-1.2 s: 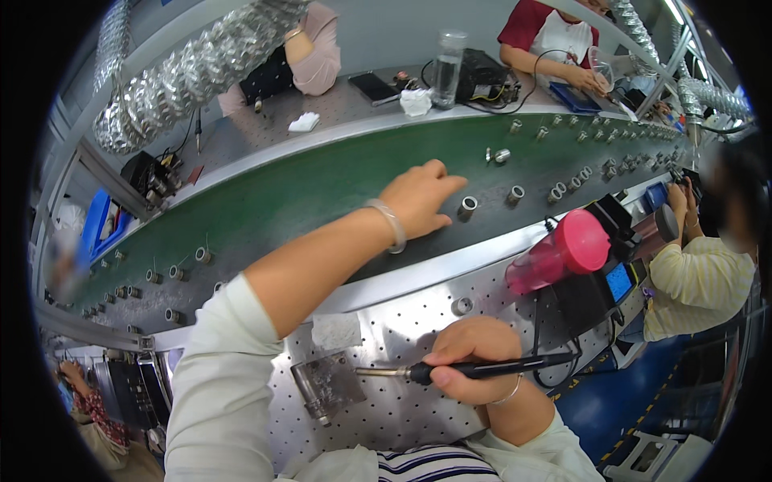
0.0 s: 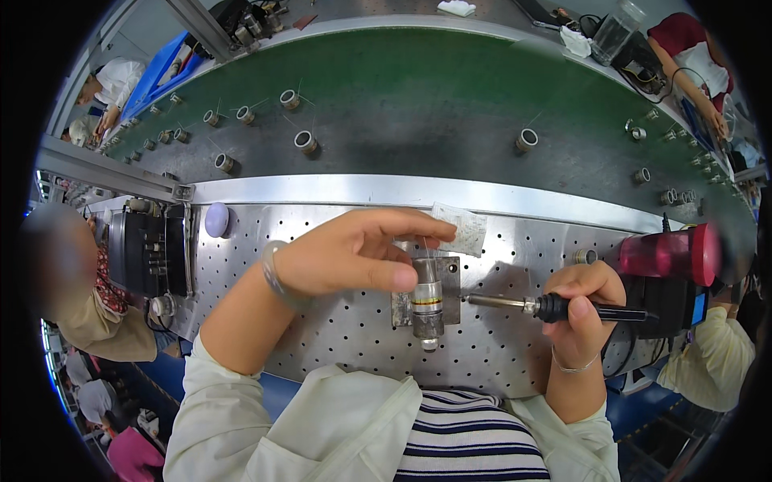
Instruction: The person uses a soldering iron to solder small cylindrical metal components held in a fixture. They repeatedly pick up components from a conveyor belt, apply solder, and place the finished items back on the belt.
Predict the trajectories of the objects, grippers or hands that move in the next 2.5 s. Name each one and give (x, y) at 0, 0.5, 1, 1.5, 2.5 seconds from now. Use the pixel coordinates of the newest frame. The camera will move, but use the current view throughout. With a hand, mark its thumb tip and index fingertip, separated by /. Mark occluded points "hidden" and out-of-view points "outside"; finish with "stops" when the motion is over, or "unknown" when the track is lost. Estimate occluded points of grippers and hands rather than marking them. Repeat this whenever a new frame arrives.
black-handled soldering iron: (555, 308) (534, 315) (532, 317) (531, 315) (537, 320)
left hand: (417, 290)/(455, 232) (422, 306)/(432, 272) (422, 314)/(423, 300) (422, 302)/(447, 265) (433, 303)/(456, 238)
right hand: (572, 298)/(568, 293) (548, 316)/(549, 298) (546, 322)/(551, 300) (541, 325)/(548, 299) (549, 325)/(550, 303)

